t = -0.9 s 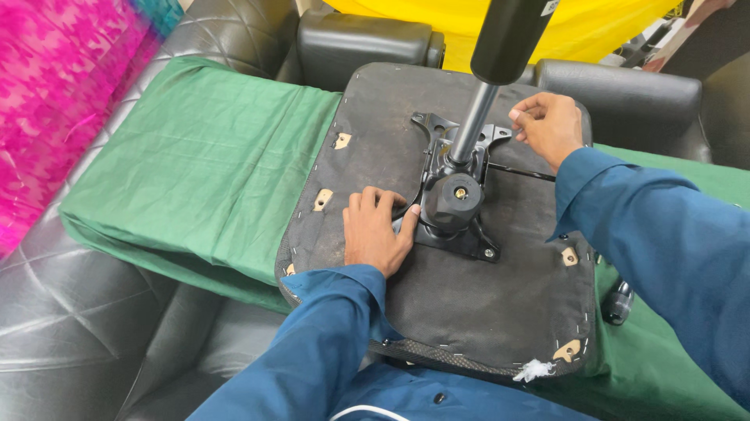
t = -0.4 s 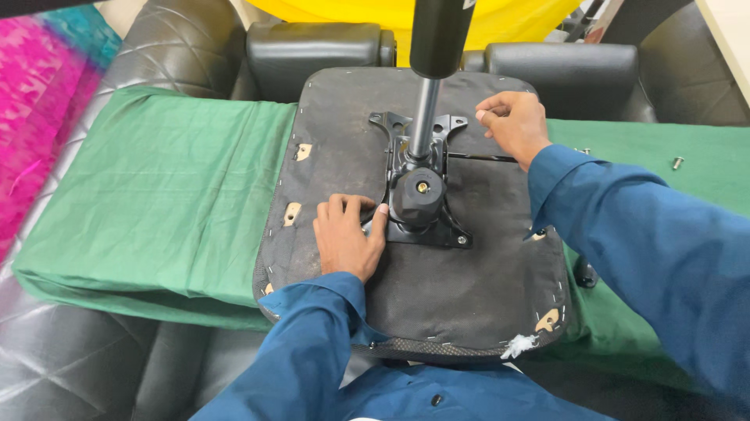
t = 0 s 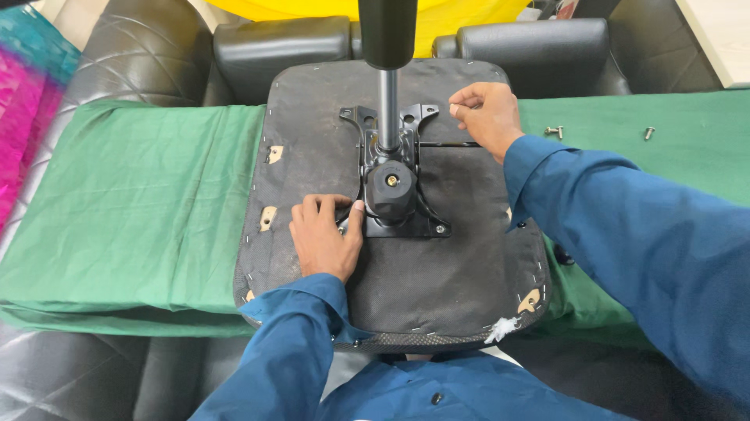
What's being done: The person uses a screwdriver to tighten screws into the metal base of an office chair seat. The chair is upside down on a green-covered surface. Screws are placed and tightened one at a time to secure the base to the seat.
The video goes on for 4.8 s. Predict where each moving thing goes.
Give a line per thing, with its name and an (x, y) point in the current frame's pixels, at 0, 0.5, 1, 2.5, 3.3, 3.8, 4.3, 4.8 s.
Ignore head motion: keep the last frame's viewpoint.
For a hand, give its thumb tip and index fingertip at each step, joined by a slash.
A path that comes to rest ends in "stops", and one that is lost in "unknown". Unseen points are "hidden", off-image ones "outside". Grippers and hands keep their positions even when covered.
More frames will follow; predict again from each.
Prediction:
small silver screw: (455, 111) (453, 109) (453, 106) (429, 116) (424, 112) (429, 112) (419, 119) (419, 119)
black-handled screwdriver: (562, 254) (562, 254) (562, 254) (562, 254) (562, 254) (562, 254) (562, 254) (561, 224)
left hand: (359, 207)/(346, 206) (361, 208)/(347, 206) (362, 207)/(348, 203) (392, 225)/(355, 190) (392, 225)/(356, 190) (391, 224)/(356, 190) (388, 223)/(354, 192) (383, 221)/(350, 193)
right hand: (453, 110)/(452, 103) (452, 110)/(452, 103) (452, 108)/(454, 100) (445, 108)/(442, 106) (440, 111)/(439, 107) (449, 103)/(448, 98) (533, 102)/(535, 93) (557, 219)/(579, 217)

